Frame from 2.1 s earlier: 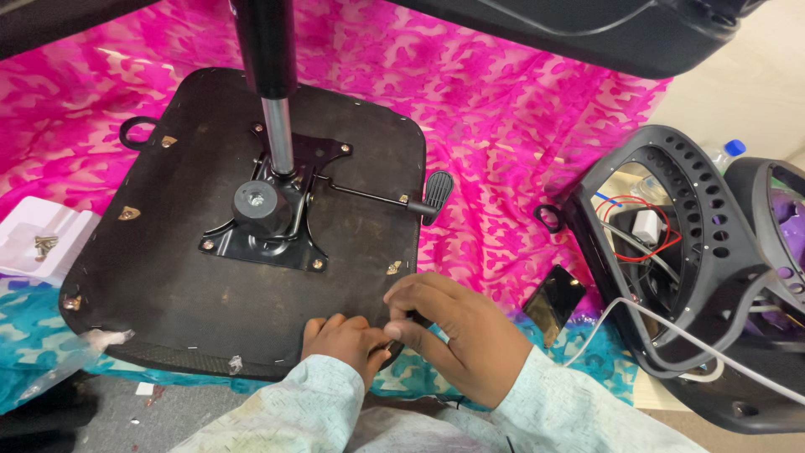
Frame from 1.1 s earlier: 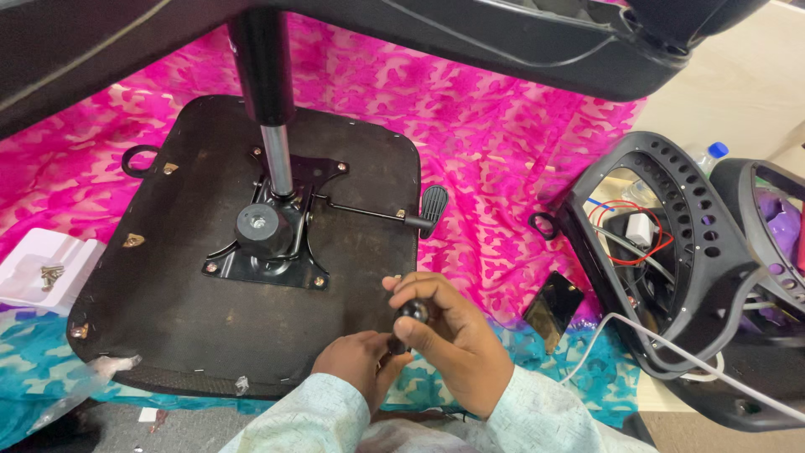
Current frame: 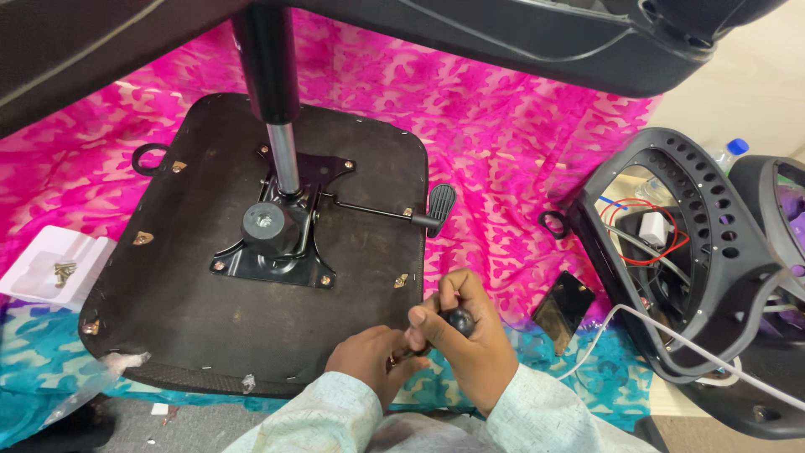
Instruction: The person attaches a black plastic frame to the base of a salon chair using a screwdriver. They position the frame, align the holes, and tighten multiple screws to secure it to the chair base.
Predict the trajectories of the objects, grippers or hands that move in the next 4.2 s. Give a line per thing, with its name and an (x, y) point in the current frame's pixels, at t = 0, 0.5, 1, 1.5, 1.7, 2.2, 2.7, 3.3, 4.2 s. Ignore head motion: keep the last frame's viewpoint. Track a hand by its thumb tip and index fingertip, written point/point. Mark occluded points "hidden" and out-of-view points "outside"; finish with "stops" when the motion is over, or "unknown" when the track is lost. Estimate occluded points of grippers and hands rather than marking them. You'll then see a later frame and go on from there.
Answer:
black-handled screwdriver: (443, 327) (440, 322) (435, 319) (437, 324) (422, 321) (423, 322) (427, 329) (425, 336) (428, 343)
left hand: (422, 369)/(400, 363) (418, 362)/(404, 352) (420, 354)/(405, 345) (414, 359)/(402, 345) (410, 354)/(405, 339) (420, 357)/(412, 342) (423, 358)/(412, 348) (449, 364)/(443, 320) (446, 369)/(446, 354)
right hand: (418, 311)/(439, 306) (410, 302)/(434, 296) (414, 295)/(435, 290) (409, 305)/(433, 293) (432, 311)/(408, 289) (406, 341)/(420, 308) (411, 346)/(443, 322) (417, 365)/(443, 321) (410, 370)/(431, 322)

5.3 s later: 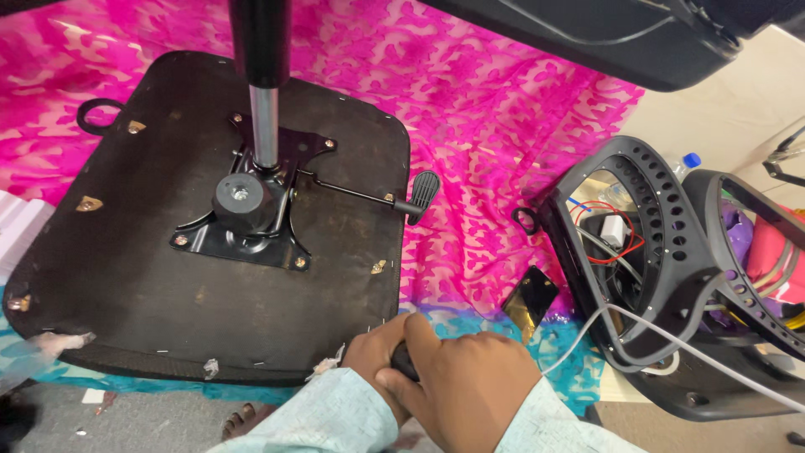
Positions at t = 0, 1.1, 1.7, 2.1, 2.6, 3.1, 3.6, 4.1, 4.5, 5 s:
black-handled screwdriver: (402, 360) (418, 337) (393, 358) (431, 351) (422, 347) (427, 322) (419, 336) (423, 324) (427, 335) (420, 343)
left hand: (433, 368)/(422, 349) (445, 360)/(443, 334) (423, 355)/(415, 334) (432, 369)/(447, 357) (437, 355)/(436, 338) (434, 350)/(435, 330) (438, 341)/(430, 328) (439, 350)/(441, 345) (445, 350)/(452, 318) (434, 351)/(437, 342)
right hand: (395, 386)/(435, 352) (413, 372)/(432, 325) (385, 385)/(409, 340) (407, 369)/(459, 351) (404, 384)/(430, 333) (408, 352)/(437, 316) (404, 368)/(437, 331) (400, 346)/(443, 322) (409, 363)/(436, 319) (397, 371)/(427, 329)

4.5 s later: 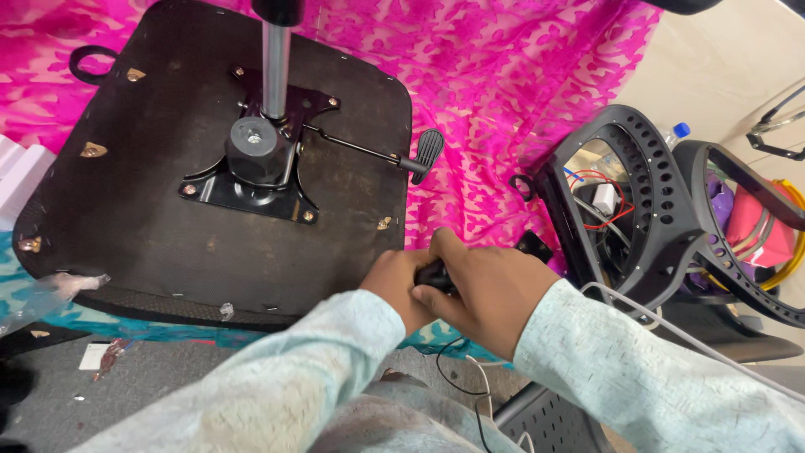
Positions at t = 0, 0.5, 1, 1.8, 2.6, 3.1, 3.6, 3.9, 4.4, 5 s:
black-handled screwdriver: (433, 276) (424, 284) (452, 272) (428, 279) (430, 281) (444, 271) (450, 269) (455, 247) (480, 206) (450, 160)
black perforated plastic armrest frame: (657, 176) (657, 176) (657, 176) (657, 176) (657, 176) (657, 176) (657, 176) (657, 176) (657, 176) (586, 109)
left hand: (447, 292)/(454, 263) (435, 295)/(437, 288) (439, 329)/(431, 292) (436, 317)/(427, 302) (433, 311)/(429, 311) (412, 320)/(414, 311) (451, 296)/(451, 287) (474, 272)/(454, 276) (512, 211)/(488, 235) (479, 179)/(463, 166)
right hand: (420, 297)/(444, 257) (408, 304)/(436, 266) (425, 279)/(479, 273) (417, 298)/(435, 261) (418, 297)/(443, 267) (417, 276)/(465, 268) (435, 267)/(438, 251) (525, 219)/(504, 217) (587, 210)/(616, 199) (569, 214)/(606, 200)

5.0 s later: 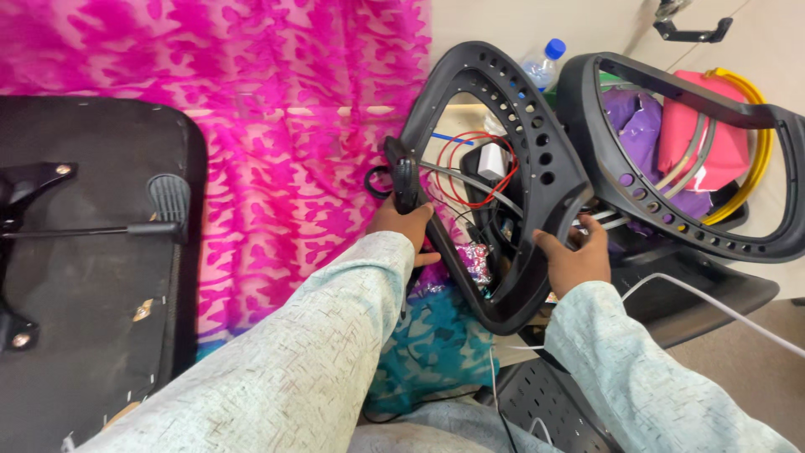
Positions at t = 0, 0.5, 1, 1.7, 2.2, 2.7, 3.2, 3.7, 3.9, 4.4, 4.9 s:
black-handled screwdriver: (404, 186) (382, 191) (351, 191) (259, 258) (273, 248) (315, 239) (302, 242) (297, 260) (299, 266) (309, 273) (313, 278)
black perforated plastic armrest frame: (533, 128) (524, 120) (526, 105) (496, 146) (507, 157) (507, 162) (490, 176) (474, 172) (479, 174) (492, 185) (496, 199)
left hand: (432, 204)/(421, 191) (411, 203)/(402, 197) (386, 185)/(380, 186) (308, 238)/(316, 251) (319, 232)/(326, 241) (357, 228)/(347, 235) (340, 239)/(334, 245) (336, 256)/(329, 260) (339, 257)/(327, 270) (346, 267)/(341, 282) (349, 273)/(343, 287)
right hand: (536, 235)/(581, 216) (533, 236)/(560, 203) (555, 246)/(568, 224) (528, 276)/(527, 248) (515, 275)/(509, 257) (510, 262)/(506, 243) (503, 246)/(502, 222) (489, 236)/(487, 219) (497, 242)/(514, 211) (506, 261)/(522, 220) (419, 323)/(414, 292)

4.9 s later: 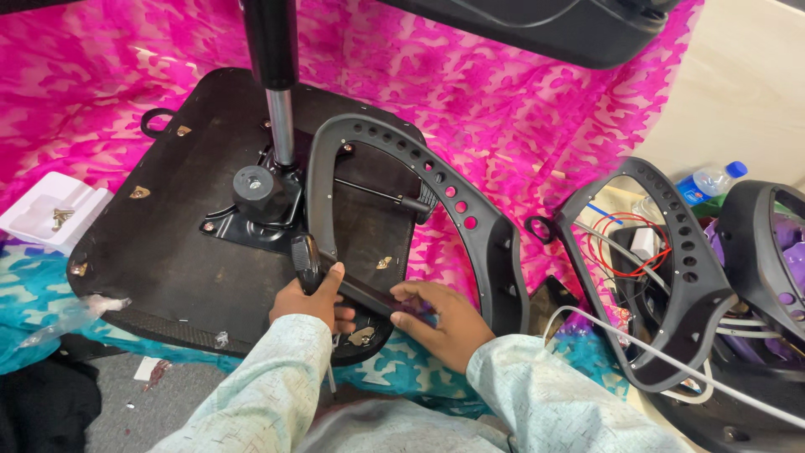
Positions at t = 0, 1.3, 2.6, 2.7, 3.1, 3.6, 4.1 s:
black-handled screwdriver: (308, 272) (415, 273) (416, 250) (411, 252) (405, 253) (385, 259) (377, 247)
black perforated plastic armrest frame: (448, 194) (461, 206) (457, 203) (456, 203) stops
left hand: (340, 269)/(337, 284) (416, 293)/(397, 273) (390, 301)/(323, 241) stops
right hand: (395, 319)/(396, 291) (410, 320)/(407, 285) (431, 250)/(434, 236) (425, 252)/(428, 240) (410, 259)/(418, 243) (387, 274)/(394, 250) (380, 252)/(400, 248)

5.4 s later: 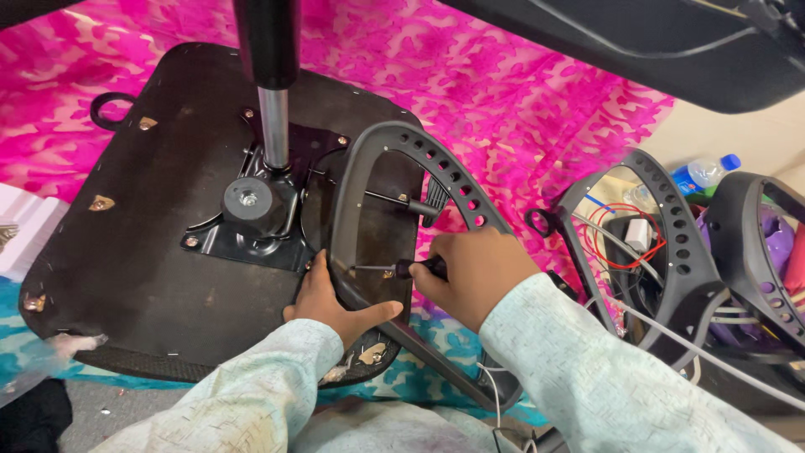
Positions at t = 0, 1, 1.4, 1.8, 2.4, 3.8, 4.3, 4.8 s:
black-handled screwdriver: (409, 269) (402, 293) (405, 297) (400, 292) (384, 285) (407, 273) (412, 292) (416, 301)
black perforated plastic armrest frame: (462, 190) (466, 209) stops
right hand: (416, 273)/(446, 272) (423, 298)/(409, 286) (425, 308)/(412, 290) (399, 303)/(418, 308) (382, 295)/(399, 277) (425, 265)/(427, 265) (426, 301)/(425, 297) (436, 312)/(428, 302)

